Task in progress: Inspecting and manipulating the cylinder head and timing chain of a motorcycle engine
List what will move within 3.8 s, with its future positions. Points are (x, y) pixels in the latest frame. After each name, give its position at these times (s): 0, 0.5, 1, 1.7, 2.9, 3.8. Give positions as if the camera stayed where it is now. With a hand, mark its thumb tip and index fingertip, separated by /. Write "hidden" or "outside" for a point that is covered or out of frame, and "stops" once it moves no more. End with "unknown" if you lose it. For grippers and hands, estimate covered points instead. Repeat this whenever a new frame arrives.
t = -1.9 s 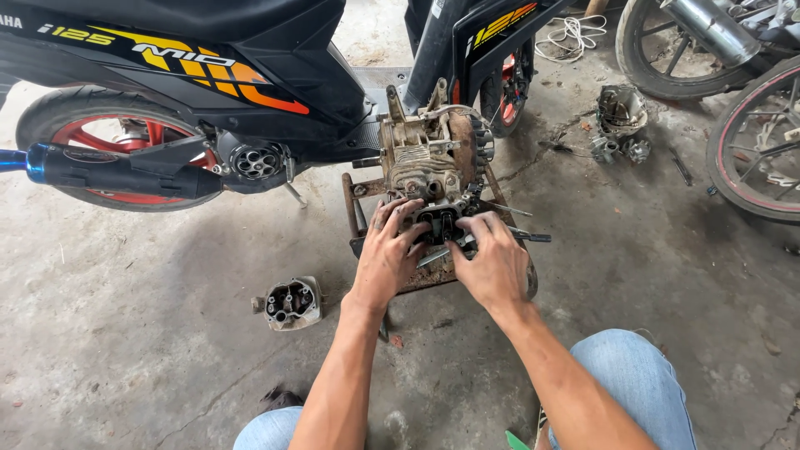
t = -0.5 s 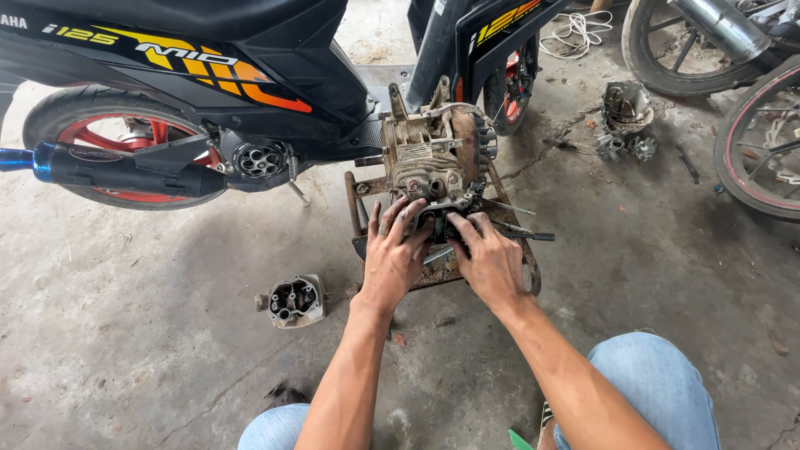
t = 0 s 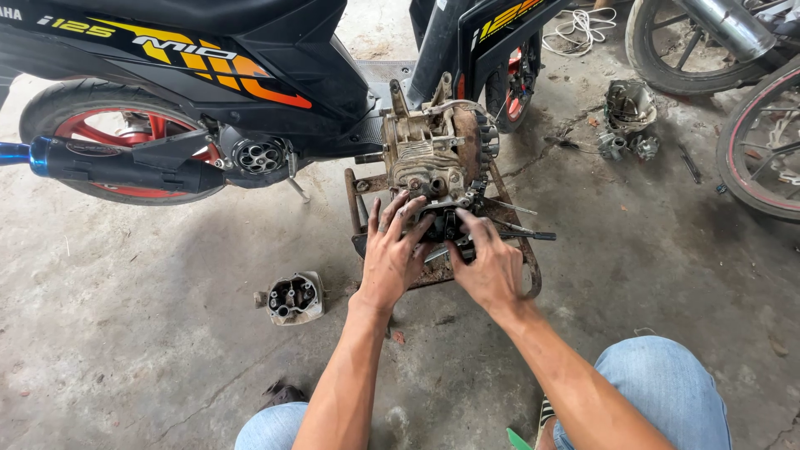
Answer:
right hand: (450, 239)/(460, 210) (444, 237)/(457, 231) (442, 234)/(456, 223) (443, 238)/(457, 224) (428, 235)/(439, 234) (430, 239)/(440, 232)

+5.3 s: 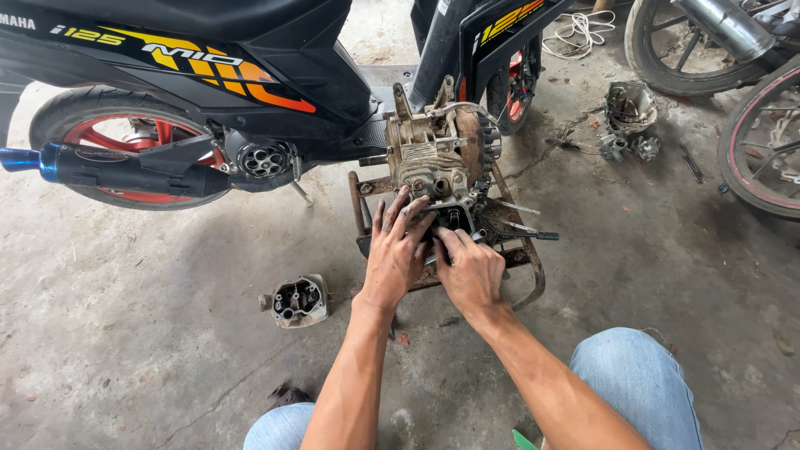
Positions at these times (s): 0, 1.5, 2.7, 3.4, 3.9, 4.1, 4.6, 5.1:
left hand: (426, 245)/(436, 214) (425, 247)/(436, 214) (410, 240)/(437, 211) (411, 242)/(437, 216) (419, 235)/(437, 214) stops
right hand: (436, 239)/(438, 231) (436, 242)/(439, 234) (432, 245)/(445, 243) stops

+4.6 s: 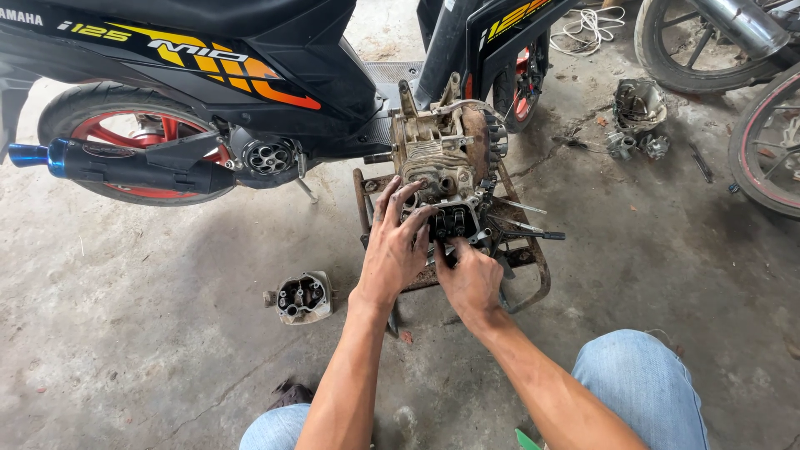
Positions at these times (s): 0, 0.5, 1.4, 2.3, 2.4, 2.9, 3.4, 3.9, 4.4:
left hand: (423, 228)/(438, 210) (424, 232)/(443, 218) (433, 242)/(437, 214) (436, 239)/(441, 216) (436, 240)/(440, 217) (434, 240)/(441, 217) stops
right hand: (433, 245)/(449, 246) (430, 245)/(448, 244) (451, 238)/(466, 220) (451, 236)/(456, 220) stops

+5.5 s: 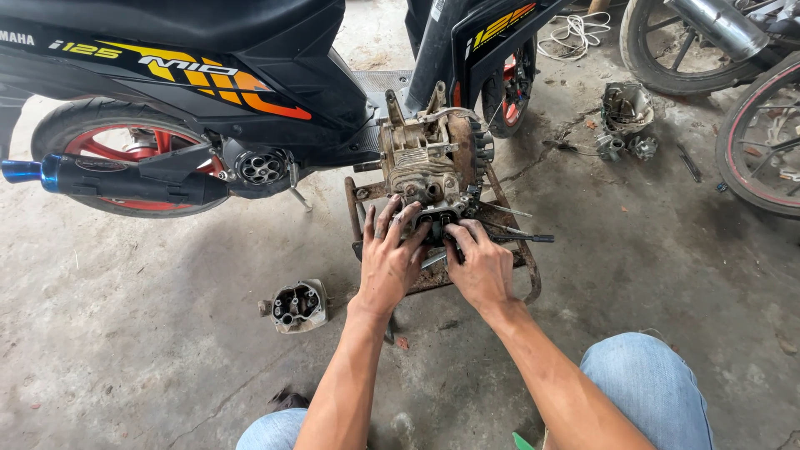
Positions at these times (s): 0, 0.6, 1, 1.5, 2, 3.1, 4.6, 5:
left hand: (422, 247)/(431, 227) (424, 245)/(431, 220) (439, 240)/(451, 218) (438, 239)/(446, 214) (432, 247)/(445, 213) (424, 241)/(429, 215) (423, 241)/(424, 216) (428, 247)/(426, 219)
right hand: (447, 241)/(447, 228) (441, 244)/(448, 229) (445, 240)/(449, 230) (444, 239)/(449, 231) (437, 239)/(452, 233) (430, 239)/(437, 231) (458, 239)/(456, 213) (478, 216)/(481, 206)

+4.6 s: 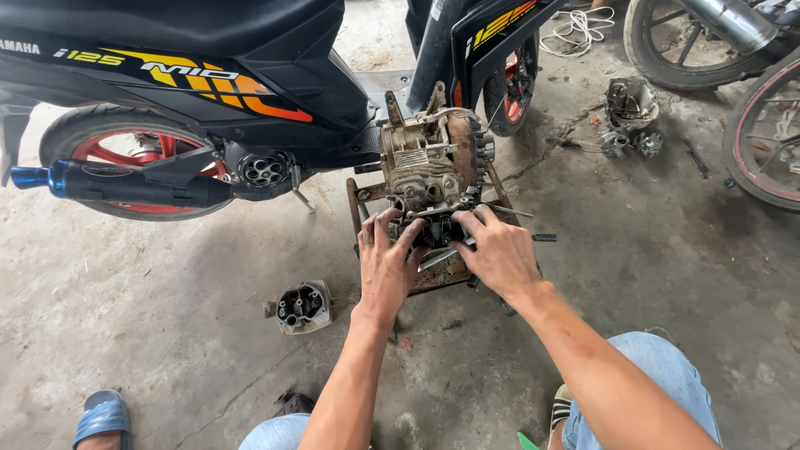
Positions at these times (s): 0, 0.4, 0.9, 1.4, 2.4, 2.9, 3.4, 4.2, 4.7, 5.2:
left hand: (422, 246)/(423, 222) (427, 253)/(425, 225) (431, 247)/(439, 222) (428, 266)/(424, 201) (414, 267)/(422, 218) (407, 263)/(424, 212) stops
right hand: (458, 244)/(456, 218) (478, 221)/(481, 210) (483, 161)/(494, 143) (479, 151)/(483, 141) (489, 140)/(481, 129) (482, 137)/(474, 132) (491, 129)/(478, 138) (491, 137)/(488, 129) (486, 133)/(480, 123) (493, 134)/(483, 150)

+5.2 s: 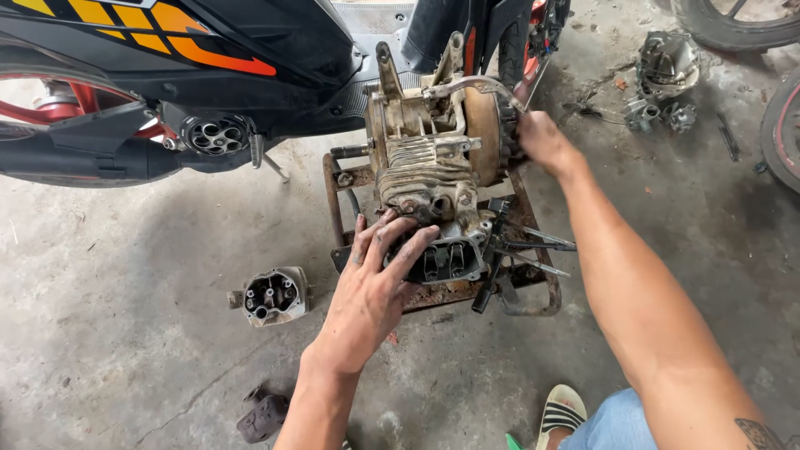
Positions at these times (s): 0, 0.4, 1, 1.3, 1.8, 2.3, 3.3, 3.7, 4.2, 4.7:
right hand: (521, 109)/(505, 127) (516, 97)/(516, 119) (519, 95)/(515, 128) (520, 111)/(507, 97) (512, 110)/(504, 97) (524, 107)/(508, 108) (520, 103)/(506, 123) (529, 110)/(522, 101) (510, 97)/(513, 127) (518, 97)/(499, 120)

